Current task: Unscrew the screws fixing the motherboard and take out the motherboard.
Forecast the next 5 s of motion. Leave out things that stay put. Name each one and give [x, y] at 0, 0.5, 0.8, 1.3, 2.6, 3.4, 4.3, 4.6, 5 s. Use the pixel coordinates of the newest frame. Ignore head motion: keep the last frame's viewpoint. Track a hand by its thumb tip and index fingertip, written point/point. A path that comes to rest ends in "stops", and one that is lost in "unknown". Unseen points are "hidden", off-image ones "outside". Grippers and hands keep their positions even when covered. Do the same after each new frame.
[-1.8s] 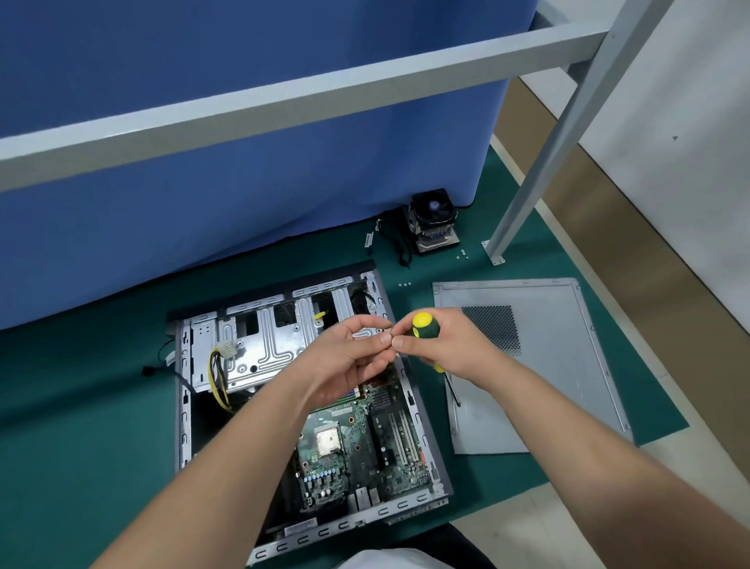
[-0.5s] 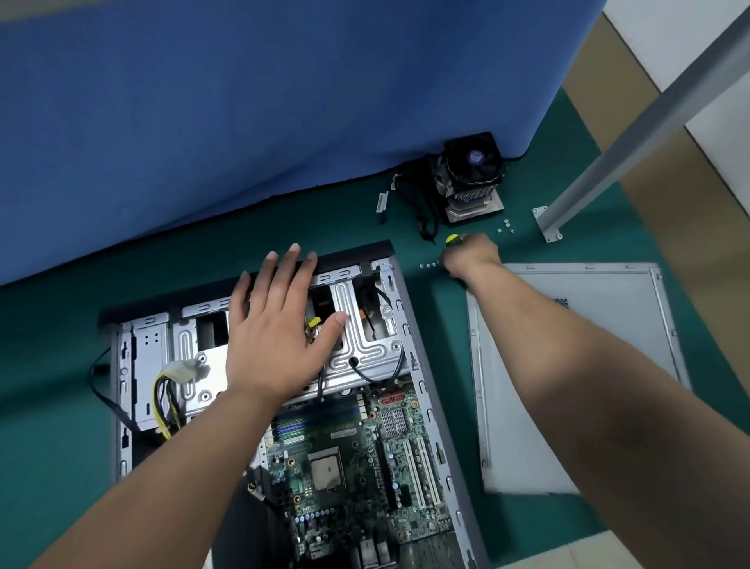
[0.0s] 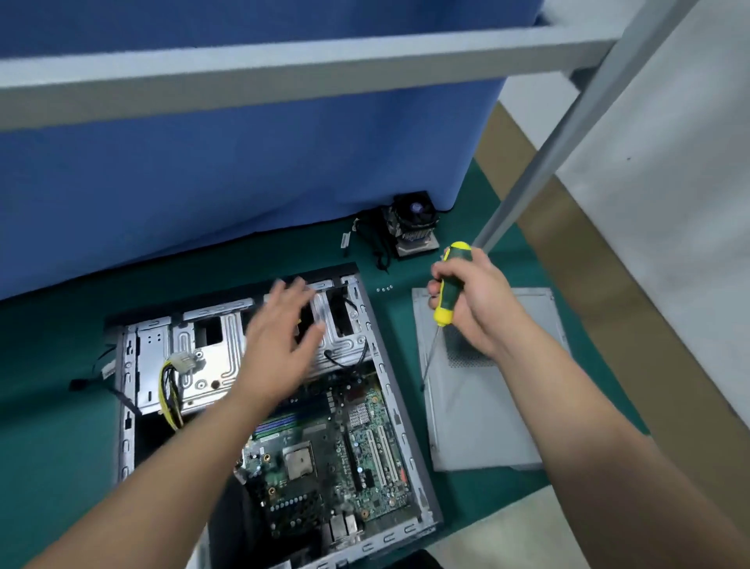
green and yellow screwdriver: [449, 293] [366, 373] [354, 404] [390, 476] [408, 510] [396, 517] stops
left hand: [334, 327]/[328, 294] [342, 440]/[355, 430] [317, 453]/[327, 425] [250, 438]/[242, 386] [241, 438]/[239, 387] stops
right hand: [430, 272]/[447, 261] [370, 342]/[368, 340] [352, 386]/[358, 371] [384, 485]/[380, 447] [420, 525]/[394, 502] [402, 527]/[403, 499] [403, 531]/[382, 505] [403, 524]/[383, 497] [394, 521]/[387, 490]

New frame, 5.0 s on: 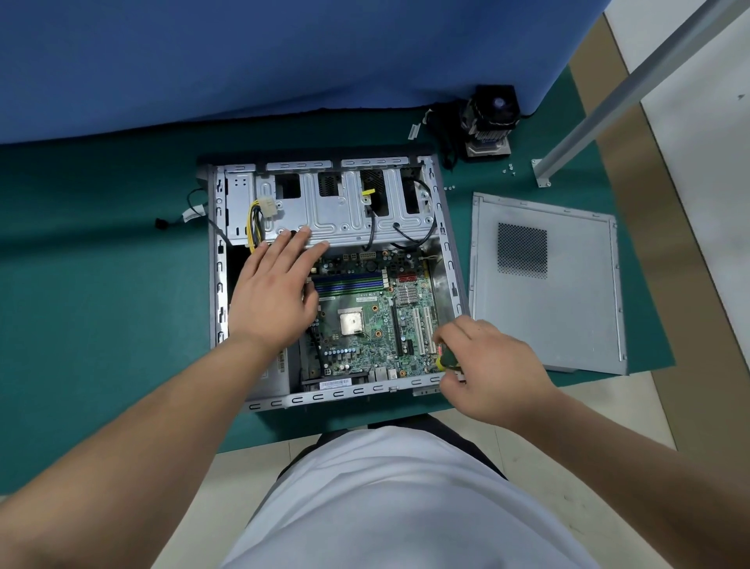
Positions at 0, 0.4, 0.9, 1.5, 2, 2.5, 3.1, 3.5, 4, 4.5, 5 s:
green and yellow screwdriver: [445, 360] [444, 358] [443, 358] [446, 361] [452, 358] [468, 320] [467, 297] [477, 270] [460, 228] [486, 206] [478, 168]
small silver screw: hidden hidden hidden hidden hidden [405, 335] [394, 316] [391, 311] [425, 236] [457, 200] [464, 185]
left hand: [310, 281]/[317, 239] [309, 282]/[317, 239] [308, 283]/[317, 239] [307, 283]/[317, 239] [311, 282]/[318, 240] [381, 306]/[394, 303] [382, 316]/[397, 311] [380, 316]/[393, 307] [435, 232]/[440, 229] [452, 197]/[450, 219] [378, 190]/[367, 149]
right hand: [445, 363]/[439, 343] [449, 361]/[443, 350] [453, 367]/[444, 346] [461, 368]/[447, 353] [465, 364]/[452, 351] [487, 331]/[472, 311] [488, 314]/[478, 286] [459, 264]/[453, 267] [428, 239]/[432, 228] [453, 209]/[457, 206] [466, 182]/[470, 183]

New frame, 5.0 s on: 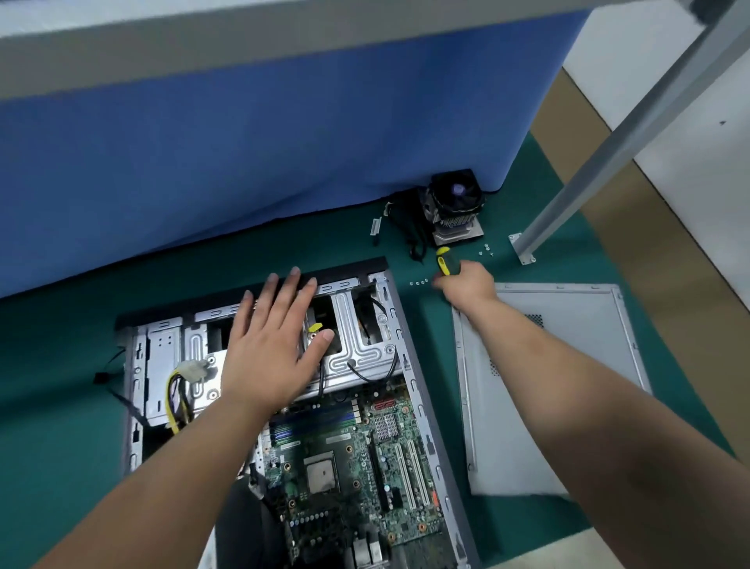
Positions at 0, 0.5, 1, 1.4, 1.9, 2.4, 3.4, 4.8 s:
green and yellow screwdriver: [446, 263] [438, 261] [451, 267] [387, 334] [295, 430] [291, 438] [258, 430] [257, 431]
small silver screw: [410, 334] [421, 308] [430, 285] [430, 285] [430, 285] hidden hidden hidden
left hand: [323, 327]/[307, 280] [321, 328]/[307, 281] [321, 329]/[310, 283] [361, 448]/[375, 423] [258, 483]/[269, 452] [191, 425]/[183, 377] [196, 424]/[192, 379] [197, 423]/[194, 378]
right hand: [436, 279]/[441, 279] [433, 273]/[437, 268] [427, 252]/[436, 252] [377, 300]/[372, 296] [279, 415]/[301, 415] [284, 443]/[285, 413] [260, 442]/[258, 415] [258, 443]/[255, 416]

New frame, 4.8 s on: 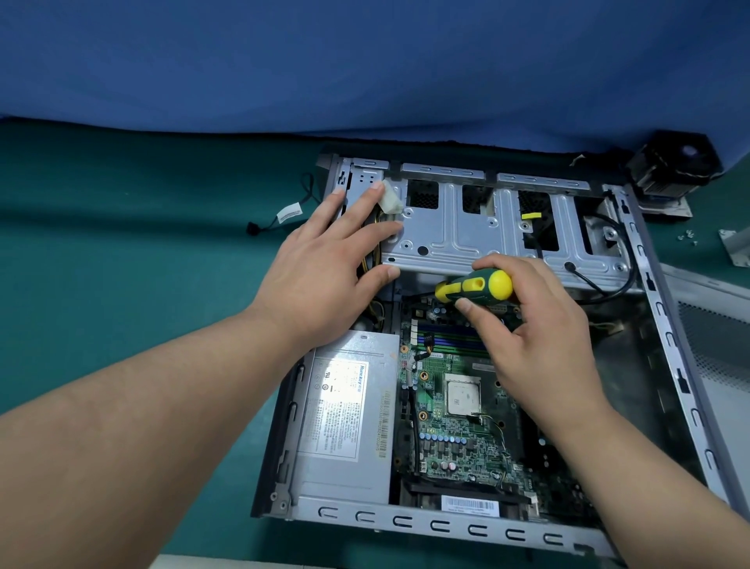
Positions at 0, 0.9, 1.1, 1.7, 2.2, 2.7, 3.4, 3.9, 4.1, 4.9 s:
green and yellow screwdriver: [469, 287] [436, 277] [429, 286] [428, 278] [424, 284] [423, 283] [474, 244] [492, 209] [483, 193] [480, 197]
left hand: [393, 263]/[398, 218] [394, 263]/[399, 219] [394, 262]/[399, 219] [394, 262]/[399, 218] [394, 262]/[399, 218] [392, 262]/[398, 221] [414, 281]/[425, 248] [414, 229]/[408, 233] [404, 221]/[398, 230] [406, 220]/[399, 232]
right hand: [465, 303]/[474, 269] [414, 287]/[446, 266] [443, 297]/[446, 275] [427, 293]/[420, 258] [415, 294]/[426, 262] [423, 288]/[422, 264] [482, 222]/[499, 222] [459, 334]/[453, 340] [437, 310]/[434, 300] [430, 298]/[419, 287]

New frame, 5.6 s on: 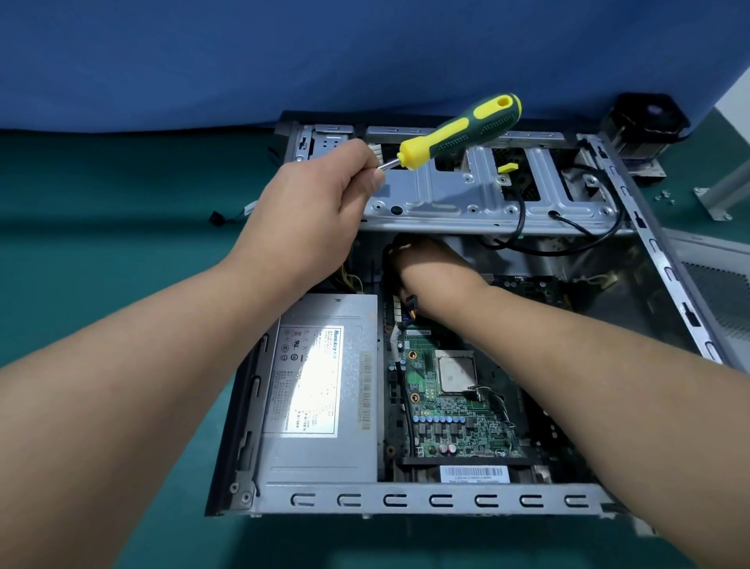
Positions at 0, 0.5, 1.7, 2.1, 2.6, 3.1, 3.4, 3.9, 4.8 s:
green and yellow screwdriver: [450, 136] [450, 138] [453, 147] [454, 144] [452, 145] [453, 149] [452, 147] [454, 148] [517, 113]
left hand: [372, 169]/[367, 185] [372, 169]/[367, 185] [374, 174]/[369, 189] [374, 173]/[371, 189] [374, 173]/[369, 189] [379, 176]/[369, 190] [375, 173]/[367, 188] [376, 175]/[368, 192] [408, 194]/[402, 199]
right hand: [414, 281]/[395, 275] [407, 270]/[389, 254] [384, 278]/[390, 269] [396, 275]/[382, 255] [401, 281]/[390, 266] [378, 263]/[376, 255] [382, 268]/[375, 257] [396, 276]/[386, 264] [508, 89]/[565, 45]

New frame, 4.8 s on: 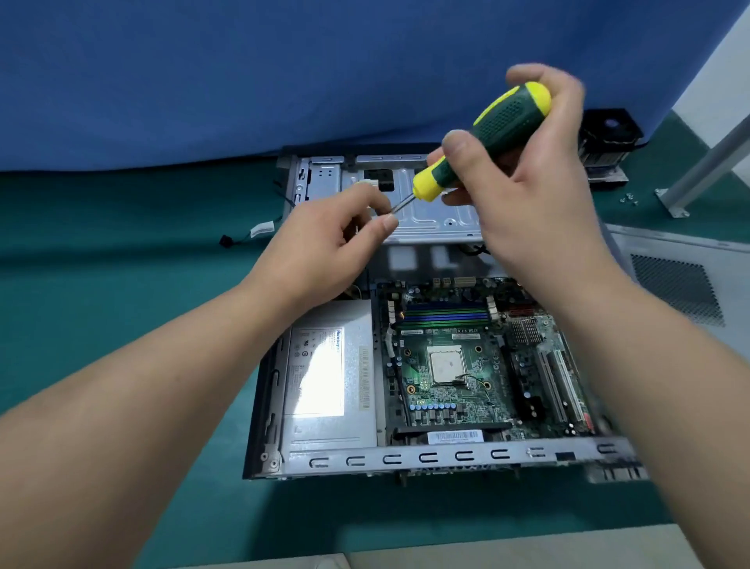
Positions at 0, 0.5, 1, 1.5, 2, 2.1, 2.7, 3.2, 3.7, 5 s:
green and yellow screwdriver: [469, 150] [414, 238] [403, 245] [400, 247] [399, 246] [399, 245] [379, 250] [367, 260] [361, 259] [376, 254]
left hand: [390, 215]/[386, 219] [341, 202]/[362, 198] [334, 209]/[361, 194] [335, 210]/[361, 196] [333, 209]/[360, 196] [335, 210]/[360, 196] [330, 210]/[358, 189] [335, 277]/[330, 241] [324, 270]/[322, 237] [323, 270]/[321, 236]
right hand: [456, 136]/[499, 101] [406, 257]/[399, 205] [400, 261]/[398, 224] [398, 263]/[395, 228] [396, 263]/[393, 228] [396, 262]/[393, 227] [379, 257]/[394, 238] [373, 253]/[350, 241] [360, 253]/[359, 231] [374, 258]/[387, 232]

